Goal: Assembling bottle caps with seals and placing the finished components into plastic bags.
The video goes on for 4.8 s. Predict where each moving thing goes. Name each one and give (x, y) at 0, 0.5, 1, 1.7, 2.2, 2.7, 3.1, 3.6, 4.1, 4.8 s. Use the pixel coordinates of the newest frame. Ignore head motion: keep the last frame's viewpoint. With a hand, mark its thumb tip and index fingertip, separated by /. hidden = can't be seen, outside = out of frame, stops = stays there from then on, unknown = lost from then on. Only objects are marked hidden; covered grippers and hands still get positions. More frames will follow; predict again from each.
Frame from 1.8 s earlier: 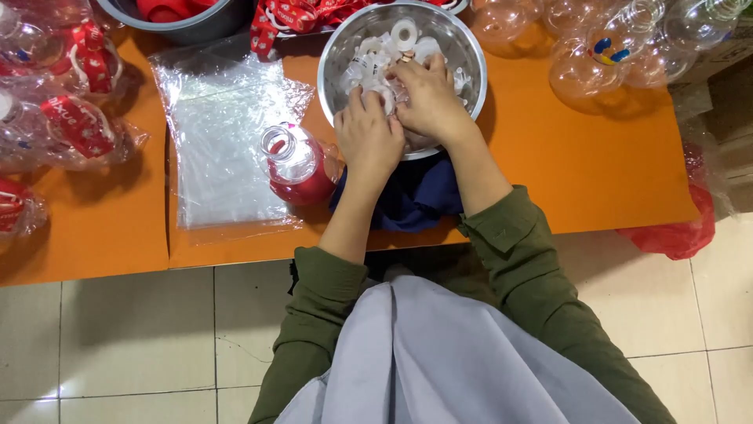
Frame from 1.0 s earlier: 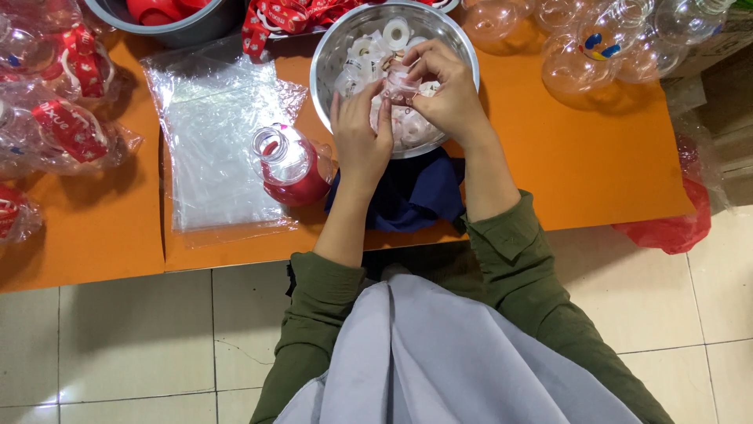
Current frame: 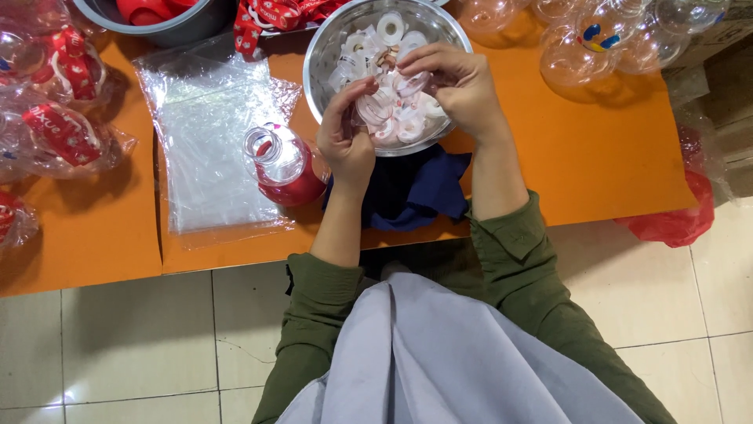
navy blue cloth: (409, 191) (409, 191) (409, 191) (406, 223) (400, 241) (396, 255) (393, 262) (390, 257) (393, 251) (394, 251)
clear bottle cap with white seal: (365, 111) (364, 112) (372, 147) (372, 173) (354, 197) (369, 216) (379, 197) (377, 192) stops
left hand: (360, 128)/(365, 89) (361, 120)/(365, 90) (350, 147)/(365, 121) (363, 178)/(365, 142) (340, 189)/(355, 179) (360, 235)/(380, 193) (353, 226)/(356, 161) (346, 204)/(359, 157) (388, 212)/(379, 174) (387, 208)/(375, 162)
right hand: (428, 85)/(404, 78) (426, 104)/(418, 101) (428, 178)/(446, 183) (403, 177)/(411, 163) (381, 213)/(349, 215) (371, 211)/(377, 220) (357, 210)/(375, 206) (369, 202)/(382, 201) (393, 194)/(392, 184) (375, 201)/(381, 192)

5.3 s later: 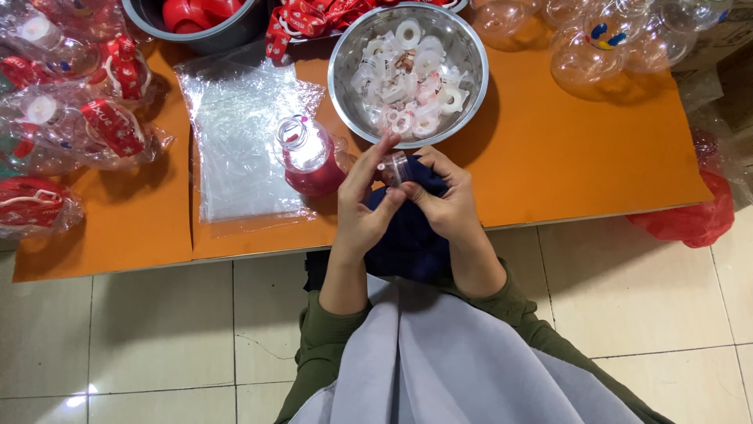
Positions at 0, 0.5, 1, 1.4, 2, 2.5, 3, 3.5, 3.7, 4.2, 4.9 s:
clear bottle cap with white seal: (395, 170) (380, 166) (375, 163) (375, 160) (383, 167) (385, 167) (382, 167) stops
left hand: (407, 191)/(386, 133) (373, 174)/(373, 138) (372, 174)/(363, 138) (370, 173)/(361, 135) (380, 179)/(371, 141) (385, 178)/(377, 142) (381, 179)/(373, 143) (374, 179)/(366, 141) (372, 180)/(361, 144) (379, 185)/(372, 145) (372, 182)/(364, 142)
right hand: (397, 180)/(408, 180) (393, 190)/(391, 179) (389, 181)/(372, 176) (392, 185)/(376, 175) (393, 177)/(380, 168) (396, 184)/(390, 180) (395, 185)/(386, 180) (394, 174)/(377, 161) (396, 180)/(376, 170) (398, 189)/(387, 183) (400, 175)/(377, 157)

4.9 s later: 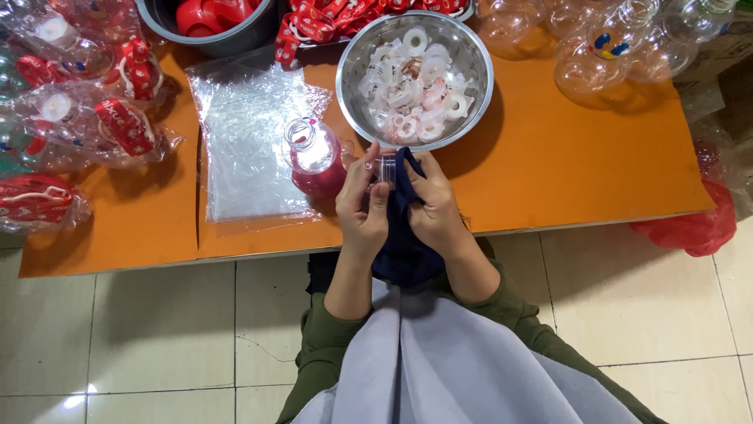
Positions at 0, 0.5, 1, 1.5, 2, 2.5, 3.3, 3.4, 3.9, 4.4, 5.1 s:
clear bottle cap with white seal: (385, 170) (376, 174) (374, 175) (373, 175) (371, 176) (369, 183) (363, 188) (364, 187) (369, 169) (365, 167) (368, 189)
left hand: (379, 182)/(371, 142) (367, 188)/(366, 145) (360, 182)/(392, 160) (362, 183)/(382, 150) (370, 186)/(381, 151) (380, 190)/(384, 152) (364, 196)/(329, 139) (368, 198)/(322, 141) (388, 185)/(382, 180) (378, 181)/(375, 181) (387, 190)/(369, 182)
right hand: (406, 176)/(384, 158) (392, 187)/(375, 186) (391, 193)/(382, 189) (384, 195)/(374, 192) (393, 184)/(383, 179) (395, 185)/(385, 178) (391, 192)/(383, 178) (393, 191)/(384, 177) (396, 187)/(388, 169) (387, 200)/(378, 183) (390, 197)/(379, 181)

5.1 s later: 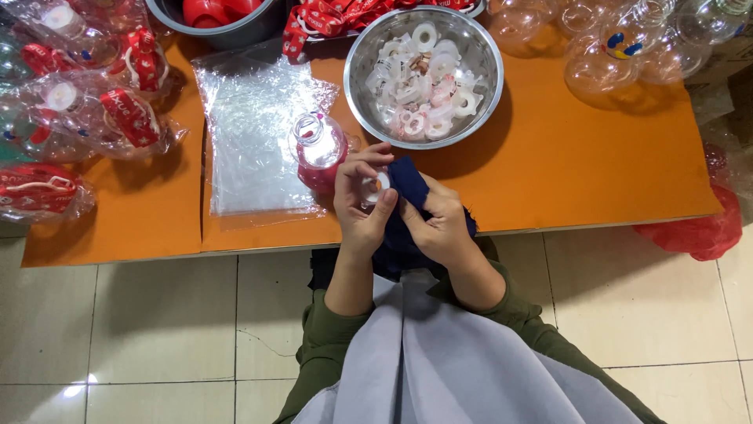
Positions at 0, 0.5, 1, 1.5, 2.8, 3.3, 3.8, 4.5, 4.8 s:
navy blue cloth: (408, 217) (407, 219) (405, 220) (405, 221) (403, 224) (398, 226) (392, 231) (376, 232) (367, 240)
clear bottle cap with white seal: (375, 186) (369, 187) (364, 183) (373, 196) (353, 194) (366, 199) (361, 199) (338, 197) (344, 198)
left hand: (395, 188)/(376, 179) (399, 188)/(368, 172) (382, 189)/(353, 137) (398, 200)/(335, 134) (364, 190)/(332, 140) (384, 239)/(369, 157) (329, 200)/(377, 169) (307, 173)/(358, 176) (320, 170)/(370, 186)
right hand: (397, 195)/(386, 179) (392, 199)/(383, 185) (392, 203)/(383, 186) (401, 198)/(390, 183) (409, 205)/(406, 190) (406, 195)/(391, 190) (389, 217)/(391, 233) (369, 220)/(359, 228) (374, 226)/(358, 238)

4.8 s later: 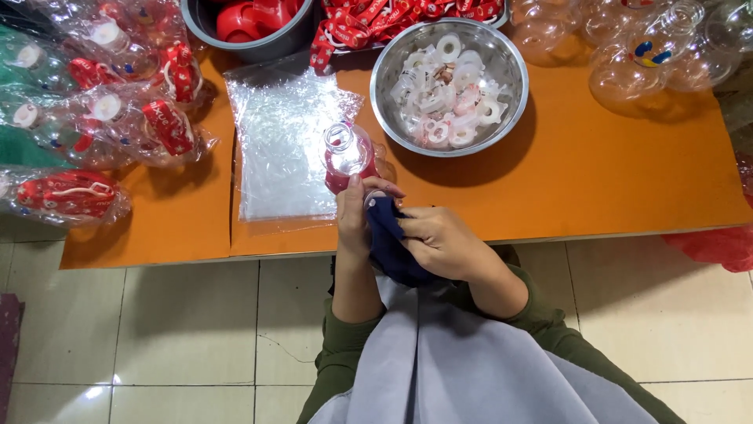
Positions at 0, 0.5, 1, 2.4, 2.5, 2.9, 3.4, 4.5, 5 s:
navy blue cloth: (398, 243) (397, 238) (395, 241) (404, 238) (409, 238) (460, 195) (470, 151) (446, 182) (453, 177)
clear bottle cap with white seal: (375, 201) (365, 203) (369, 192) (374, 193) (375, 194) (337, 185) (327, 177) (392, 171) (410, 154)
left hand: (353, 174)/(400, 190) (335, 180)/(384, 183) (339, 174)/(393, 178) (337, 181)/(383, 174) (342, 183)/(386, 175) (302, 192)/(329, 162) (318, 193)/(301, 159) (391, 185)/(376, 153) (406, 164)/(393, 138)
right hand: (405, 229)/(388, 241) (406, 221)/(399, 235) (399, 228)/(381, 232) (416, 215)/(418, 229) (422, 215)/(412, 222) (502, 137)/(498, 148) (505, 179)/(539, 170) (401, 213)/(401, 179) (395, 210)/(403, 185)

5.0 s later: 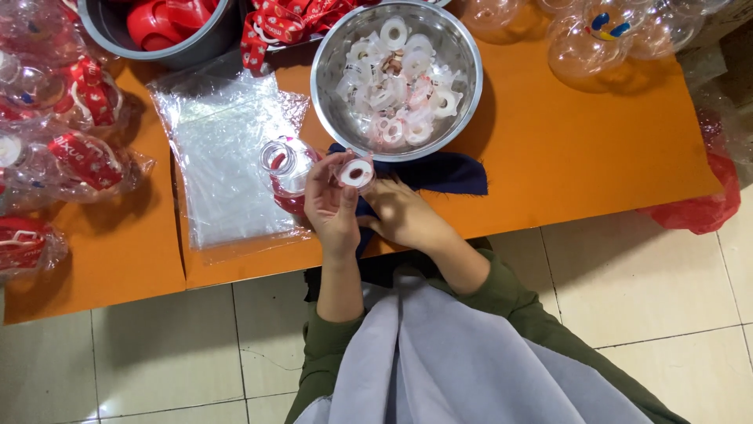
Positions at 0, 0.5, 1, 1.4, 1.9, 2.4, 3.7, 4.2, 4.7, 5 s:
clear bottle cap with white seal: (356, 173) (382, 159) (381, 158) (383, 159) (380, 159) (381, 159) (369, 156) (363, 162) (377, 163) (379, 157)
left hand: (353, 187)/(337, 156) (377, 167)/(361, 144) (376, 166)/(365, 144) (377, 165)/(367, 144) (376, 164)/(367, 144) (377, 165)/(366, 143) (342, 158)/(369, 152) (339, 157)/(368, 155) (354, 159)/(375, 165) (392, 173)/(381, 172)
right hand: (355, 224)/(361, 194) (418, 119)/(415, 115) (387, 94)/(388, 93) (426, 55)/(413, 57) (404, 97)/(392, 83) (396, 92)/(398, 92) (397, 73)/(389, 70) (381, 167)/(381, 159) (383, 162)/(384, 162) (391, 155)/(392, 154)

